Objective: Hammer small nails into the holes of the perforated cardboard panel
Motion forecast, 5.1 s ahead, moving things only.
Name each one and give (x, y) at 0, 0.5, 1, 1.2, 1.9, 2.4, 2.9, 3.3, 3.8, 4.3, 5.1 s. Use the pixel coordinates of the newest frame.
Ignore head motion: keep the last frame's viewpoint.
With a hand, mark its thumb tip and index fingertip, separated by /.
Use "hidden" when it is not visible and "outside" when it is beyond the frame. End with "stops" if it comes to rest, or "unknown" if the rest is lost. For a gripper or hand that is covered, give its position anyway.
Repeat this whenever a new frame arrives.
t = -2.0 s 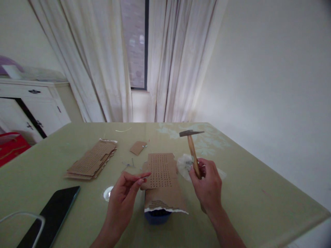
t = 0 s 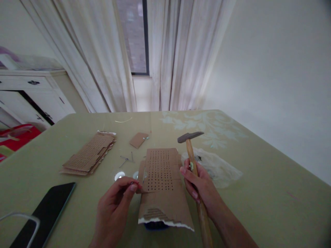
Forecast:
wooden-handled hammer: (197, 183) (192, 182) (190, 184) (190, 184) (190, 184) (190, 184) (195, 186) (198, 192) (195, 203) (205, 201) (200, 203)
small steel nail: (140, 186) hidden hidden hidden (143, 191) (144, 193) (147, 192) stops
left hand: (134, 184)/(136, 185) (126, 181)/(130, 190) (128, 182)/(132, 186) (129, 182)/(133, 187) (141, 190)/(141, 192) (142, 192)/(146, 194) (145, 190)/(150, 194) (147, 190)/(150, 196) (148, 190)/(151, 197) (149, 190)/(153, 198) (153, 200)/(153, 188)
right hand: (181, 166)/(186, 171) (171, 178)/(182, 173) (171, 175)/(182, 173) (170, 177)/(182, 174) (169, 178)/(182, 174) (169, 178)/(182, 174) (184, 159)/(184, 172) (185, 189)/(188, 201) (185, 202)/(187, 215) (187, 200)/(185, 205) (183, 202)/(186, 214)

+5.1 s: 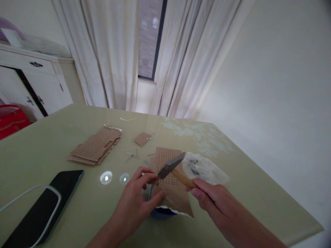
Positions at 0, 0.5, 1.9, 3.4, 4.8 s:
wooden-handled hammer: (203, 191) (197, 194) (200, 182) (199, 183) (211, 190)
small steel nail: (129, 158) (129, 158) (125, 161) (156, 180) (162, 181)
left hand: (160, 190)/(160, 181) (160, 192)/(159, 180) (122, 161)/(123, 162) (157, 181)/(158, 186) (159, 182)/(164, 184)
right hand: (191, 189)/(190, 201) (186, 190)/(187, 201) (194, 160)/(186, 163) (192, 162)/(184, 166) (198, 190)/(201, 204)

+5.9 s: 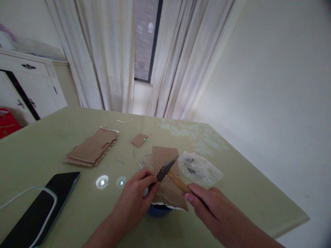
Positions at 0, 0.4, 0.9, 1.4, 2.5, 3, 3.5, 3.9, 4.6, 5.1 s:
wooden-handled hammer: (197, 198) (195, 200) (197, 199) (192, 204) (197, 178) (196, 181) stops
small steel nail: (120, 161) (120, 161) (120, 161) (120, 161) (126, 160) (160, 167) (162, 175) stops
left hand: (156, 182)/(159, 188) (156, 183)/(158, 189) (158, 188)/(157, 178) (157, 190)/(157, 177) (123, 163)/(121, 165) (157, 167)/(159, 167) (158, 175)/(162, 176) stops
right hand: (187, 193)/(190, 207) (185, 196)/(189, 211) (185, 195)/(186, 207) (182, 198)/(184, 210) (192, 157)/(185, 162) (190, 158)/(182, 162) stops

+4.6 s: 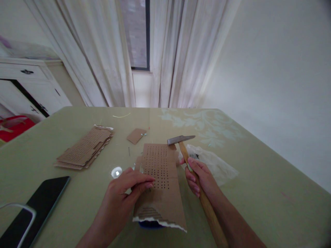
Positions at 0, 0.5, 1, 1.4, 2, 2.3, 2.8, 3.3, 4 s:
wooden-handled hammer: (198, 185) (197, 185) (197, 185) (197, 185) (197, 185) (197, 185) (197, 185) (207, 190) (216, 205)
small steel nail: (153, 182) (152, 182) (153, 182) (153, 182) (152, 182) (154, 183) (154, 185) (151, 190) (148, 193)
left hand: (149, 180)/(154, 182) (148, 179)/(154, 181) (148, 180)/(153, 182) (148, 179)/(154, 182) (147, 180)/(153, 182) (149, 180)/(154, 182) (149, 183)/(155, 184) (153, 185)/(157, 190) (155, 185)/(158, 192)
right hand: (188, 158)/(181, 162) (188, 158)/(180, 162) (187, 158)/(179, 161) (187, 159)/(179, 162) (187, 159)/(179, 162) (187, 159)/(179, 163) (187, 159)/(180, 163) (191, 179)/(189, 190) (196, 197)/(194, 203)

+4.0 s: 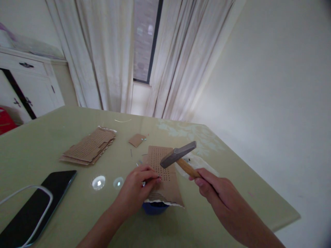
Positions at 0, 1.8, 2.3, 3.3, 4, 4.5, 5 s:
wooden-handled hammer: (205, 183) (187, 190) (186, 192) (206, 177) (198, 185) stops
small steel nail: (158, 179) (153, 173) (154, 174) (156, 178) (156, 178) (156, 179) (156, 180)
left hand: (159, 178)/(161, 184) (155, 174)/(154, 181) (155, 174)/(155, 181) (156, 177)/(156, 187) stops
right hand: (193, 178)/(190, 187) (172, 186)/(180, 187) (171, 188)/(177, 187) (192, 170)/(195, 182) (184, 180)/(187, 190) (185, 177)/(189, 189) (187, 181)/(189, 190)

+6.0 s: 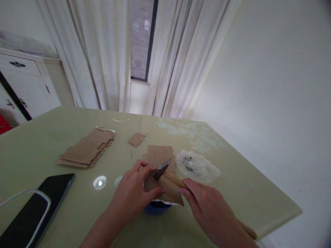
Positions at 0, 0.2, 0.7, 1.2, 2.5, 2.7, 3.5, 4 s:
wooden-handled hammer: (194, 192) (194, 193) (189, 173) (185, 177) (188, 177) (186, 177) stops
small steel nail: (131, 154) (131, 154) (131, 154) (131, 154) (131, 154) (131, 154) (130, 161) (129, 166)
left hand: (160, 186)/(157, 174) (159, 186)/(157, 173) (145, 161)/(136, 158) (146, 162)/(144, 165) (151, 166)/(150, 168) (149, 163)/(146, 162) (132, 161)/(134, 154) (126, 167)/(126, 171)
right hand: (182, 188)/(183, 196) (181, 189)/(184, 198) (176, 157)/(180, 163) (173, 169)/(178, 169) (176, 168)/(182, 168) (174, 169)/(180, 169) (176, 164)/(179, 170) (178, 162)/(180, 168)

